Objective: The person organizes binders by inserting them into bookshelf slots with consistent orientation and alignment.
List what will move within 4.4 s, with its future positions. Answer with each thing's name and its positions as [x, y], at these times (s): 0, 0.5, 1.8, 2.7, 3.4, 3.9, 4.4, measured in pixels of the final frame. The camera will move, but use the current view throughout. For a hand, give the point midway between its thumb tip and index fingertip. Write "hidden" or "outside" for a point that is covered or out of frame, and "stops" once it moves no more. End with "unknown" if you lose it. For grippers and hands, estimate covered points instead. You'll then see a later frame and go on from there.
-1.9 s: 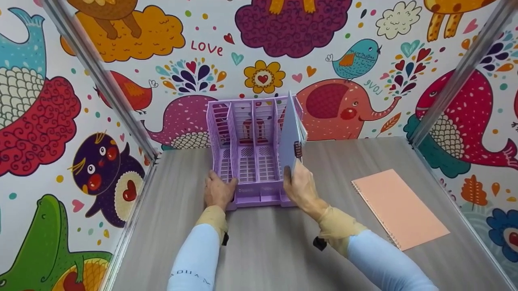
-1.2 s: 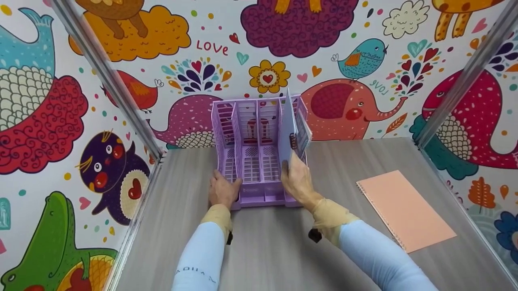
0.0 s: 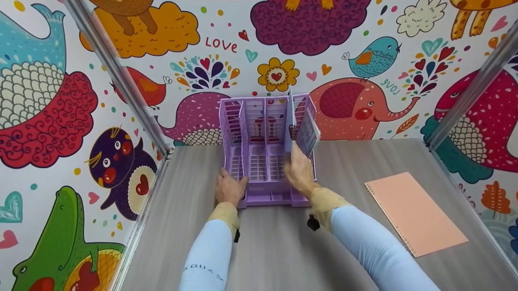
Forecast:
right hand: [288, 150] [289, 148] [290, 150] [288, 152] [288, 155] [289, 154] [290, 164]

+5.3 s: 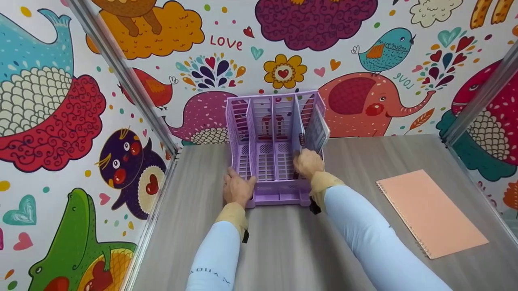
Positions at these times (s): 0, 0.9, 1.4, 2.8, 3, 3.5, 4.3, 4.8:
left hand: [241, 176] [241, 176] [241, 176] [249, 170] [263, 167] [306, 174] [341, 183] [348, 188]
right hand: [299, 159] [293, 164] [299, 169] [345, 191] [352, 190] [364, 193] [376, 200] [380, 205]

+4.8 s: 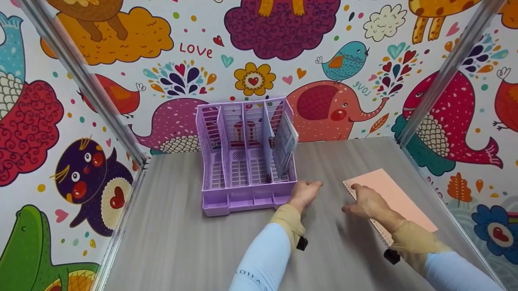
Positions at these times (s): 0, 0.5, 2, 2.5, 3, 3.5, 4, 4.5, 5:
peach spiral notebook: [391, 204] [391, 204] [387, 204] [381, 204] [381, 202] [380, 202] [379, 201] [379, 199] [370, 200]
left hand: [319, 189] [326, 193] [334, 202] stops
right hand: [347, 203] [359, 207] [364, 225] stops

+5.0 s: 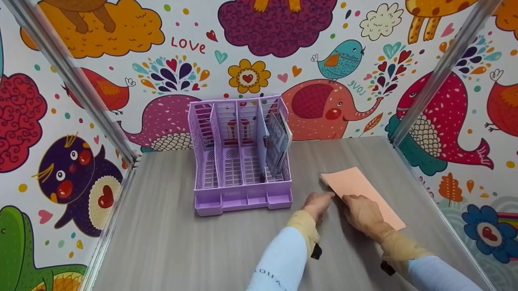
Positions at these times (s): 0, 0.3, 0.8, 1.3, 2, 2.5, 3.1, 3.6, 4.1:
peach spiral notebook: [363, 200] [356, 201] [344, 200] [338, 201] [332, 201] [330, 199] [329, 186] [330, 177] [331, 165]
left hand: [330, 201] [330, 200] [328, 200] [324, 199] [320, 198] [319, 196] [325, 192] [332, 187] [333, 180]
right hand: [347, 212] [339, 212] [329, 210] [325, 209] [322, 212] [323, 210] [334, 212] [333, 207] [335, 208]

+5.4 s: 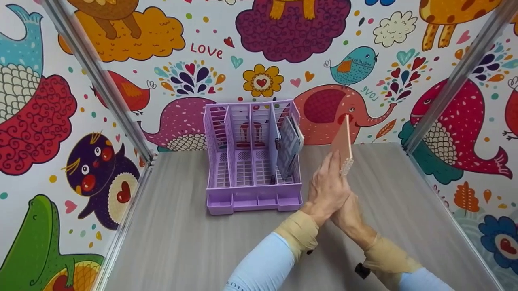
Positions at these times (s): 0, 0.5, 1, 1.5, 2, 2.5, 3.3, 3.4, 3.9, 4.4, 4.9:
peach spiral notebook: [342, 157] [334, 152] [326, 151] [314, 156] [309, 156] [302, 157] [292, 156] [290, 156] [280, 155] [272, 149] [270, 143]
left hand: [341, 166] [335, 162] [331, 163] [304, 160] [278, 159] [241, 162] [218, 178] stops

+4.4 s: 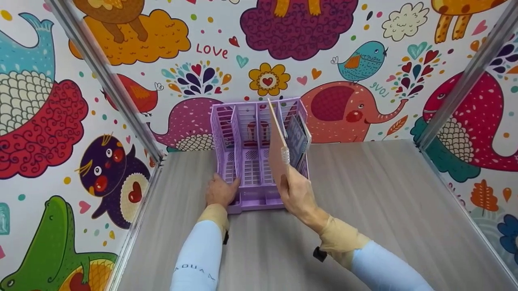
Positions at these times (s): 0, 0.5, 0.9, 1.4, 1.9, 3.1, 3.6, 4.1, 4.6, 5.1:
peach spiral notebook: [278, 149] [276, 142] [272, 137] [270, 135] [270, 133] [270, 133] [272, 139] [276, 143] stops
right hand: [281, 176] [277, 165] [273, 159] [272, 158] [272, 156] [272, 153] [271, 161] [273, 168] [275, 172] [279, 171]

